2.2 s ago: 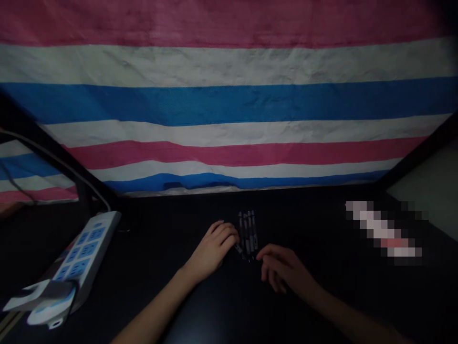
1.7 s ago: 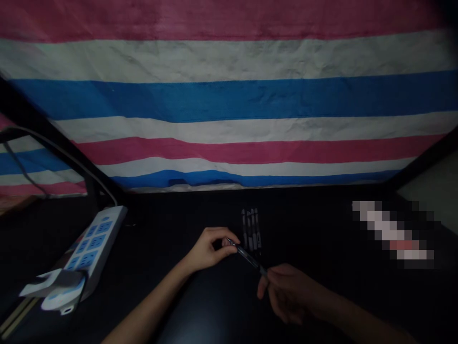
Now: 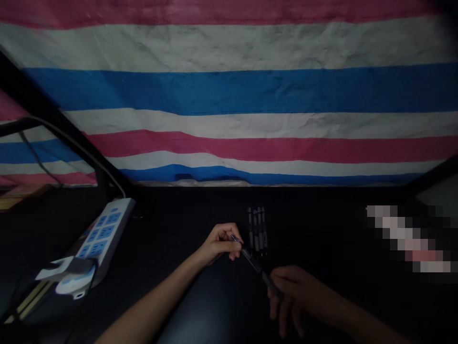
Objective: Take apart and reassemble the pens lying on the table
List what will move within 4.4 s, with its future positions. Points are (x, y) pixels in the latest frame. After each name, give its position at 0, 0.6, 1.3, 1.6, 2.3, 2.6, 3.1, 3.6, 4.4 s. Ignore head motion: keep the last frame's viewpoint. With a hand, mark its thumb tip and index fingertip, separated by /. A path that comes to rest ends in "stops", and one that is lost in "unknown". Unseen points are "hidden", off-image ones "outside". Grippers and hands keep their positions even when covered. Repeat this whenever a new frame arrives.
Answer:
black and clear click pen: (252, 260) (251, 259) (236, 244) (241, 247) (238, 243) (239, 244) (254, 262) (255, 259) (253, 258)
left hand: (243, 246)/(241, 243) (242, 246)/(240, 243) (222, 225)/(219, 225) (231, 230)/(228, 231) (223, 226)/(222, 225) (222, 226)/(220, 224) (246, 250)/(241, 248) (242, 245)/(239, 244) (241, 243)/(237, 243)
right hand: (269, 275)/(270, 296) (270, 288)/(270, 287) (276, 311)/(277, 298) (275, 309)/(277, 296) (277, 305)/(279, 291) (278, 305)/(279, 291) (272, 288)/(280, 282) (269, 284)/(277, 276) (270, 275)/(280, 286)

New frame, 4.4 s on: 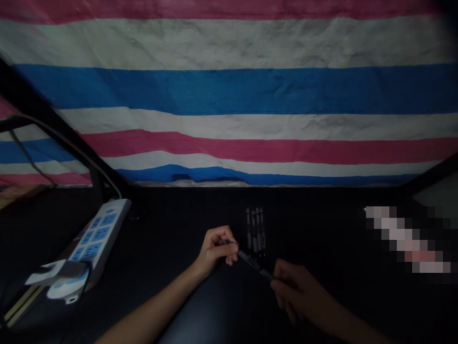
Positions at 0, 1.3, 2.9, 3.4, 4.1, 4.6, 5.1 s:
black and clear click pen: (251, 262) (243, 259) (241, 250) (241, 253) (239, 242) (246, 243) (250, 238)
left hand: (239, 246)/(234, 246) (244, 238)/(240, 225) (241, 231)/(233, 215) (241, 232)/(234, 215) (239, 227)/(237, 209) (248, 274)/(256, 240) (252, 264)/(261, 242)
right hand: (269, 280)/(278, 291) (270, 270)/(268, 282) unknown

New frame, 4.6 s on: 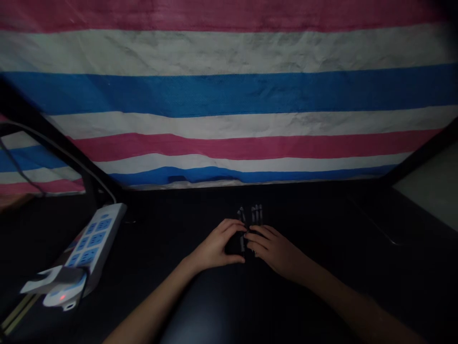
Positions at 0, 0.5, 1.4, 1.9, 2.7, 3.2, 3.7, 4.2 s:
black and clear click pen: (246, 229) (249, 230) (257, 233) (257, 239) (246, 254) stops
left hand: (245, 263)/(251, 231) (248, 254)/(256, 233) (241, 242)/(253, 232) (242, 228)/(249, 226) (245, 234)/(247, 245) (244, 231)/(247, 242) stops
right hand: (254, 253)/(247, 248) (258, 253)/(252, 252) (266, 247)/(258, 247) (268, 263)/(268, 264) (251, 286)/(253, 296) (252, 283)/(256, 283) (254, 266)/(253, 278) (255, 271)/(250, 278)

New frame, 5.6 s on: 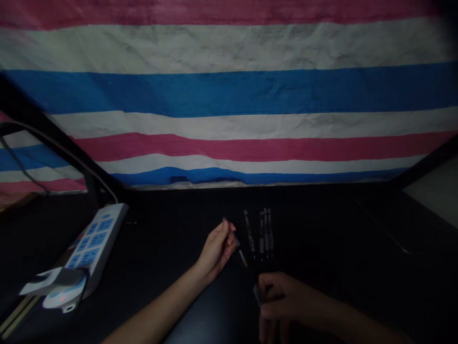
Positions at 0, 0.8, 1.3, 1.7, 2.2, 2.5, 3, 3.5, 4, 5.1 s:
black and clear click pen: (239, 249) (251, 262) (251, 257) (251, 256) (252, 259) (252, 258) (252, 258) (252, 258) (253, 260) (250, 264)
left hand: (228, 219)/(235, 229) (248, 239)/(249, 249) (247, 239)/(250, 246) (246, 238)/(249, 246) (246, 239)/(248, 246) (245, 238)/(248, 246) (245, 241)/(249, 247) (245, 241)/(249, 248) (245, 242)/(249, 248) (243, 248)/(247, 256)
right hand: (261, 314)/(262, 301) (259, 285)/(258, 292) (259, 277)/(263, 283) (259, 270)/(261, 283) (261, 267)/(260, 286) (261, 266)/(262, 285) (261, 268)/(261, 284) (259, 270)/(262, 282) (260, 267)/(261, 287) (261, 277)/(261, 307)

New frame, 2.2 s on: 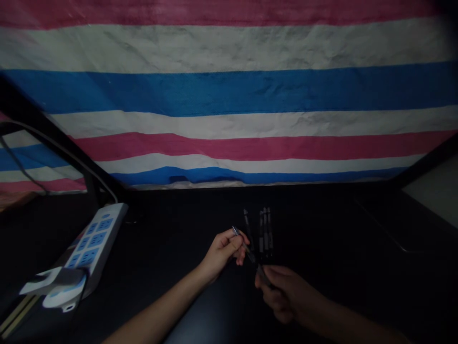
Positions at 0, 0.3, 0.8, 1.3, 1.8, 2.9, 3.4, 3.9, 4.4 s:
black and clear click pen: (251, 256) (251, 255) (251, 256) (252, 255) (253, 257) (250, 260) (251, 257) (246, 255) (243, 250)
left hand: (245, 236)/(248, 244) (245, 236)/(248, 243) (245, 238)/(248, 245) (245, 238)/(249, 245) (245, 239)/(248, 245) (242, 246)/(246, 253) (243, 246)/(249, 242) (248, 241)/(244, 223) (244, 235)/(240, 217)
right hand: (261, 264)/(259, 283) (260, 263)/(261, 282) (260, 265)/(261, 281) (258, 267)/(261, 279) (260, 264)/(261, 285) (260, 274)/(261, 304) (263, 264)/(259, 289) (262, 264)/(261, 279) (261, 276)/(277, 291)

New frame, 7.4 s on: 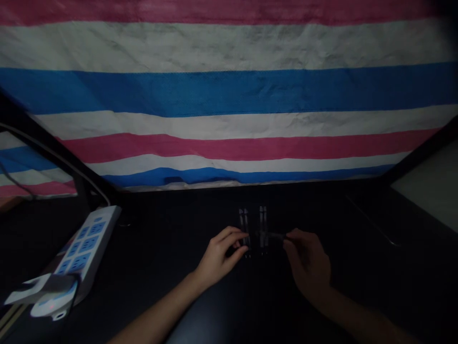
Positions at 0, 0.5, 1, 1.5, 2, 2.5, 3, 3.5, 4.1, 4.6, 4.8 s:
black and clear click pen: (266, 236) (252, 245) (244, 257) (246, 259) (238, 260) (238, 261) (238, 262) (237, 262) (237, 264) (234, 261) (231, 260)
left hand: (245, 247)/(251, 238) (234, 229)/(242, 237) (234, 229)/(241, 239) (238, 234)/(242, 246) (232, 229)/(236, 243) (231, 232)/(235, 245) (231, 233)/(235, 245) (230, 233)/(235, 245) (229, 233)/(234, 246) (224, 229)/(230, 242) (216, 226)/(222, 237)
right hand: (287, 242)/(287, 237) (274, 270)/(278, 271) (254, 270)/(247, 287) (251, 294)/(261, 288) (252, 278)/(251, 293) (251, 291)/(250, 293) (252, 281)/(248, 296) (251, 291)/(247, 294) (250, 288)/(245, 296) (253, 308)/(257, 302) (254, 314)/(257, 304)

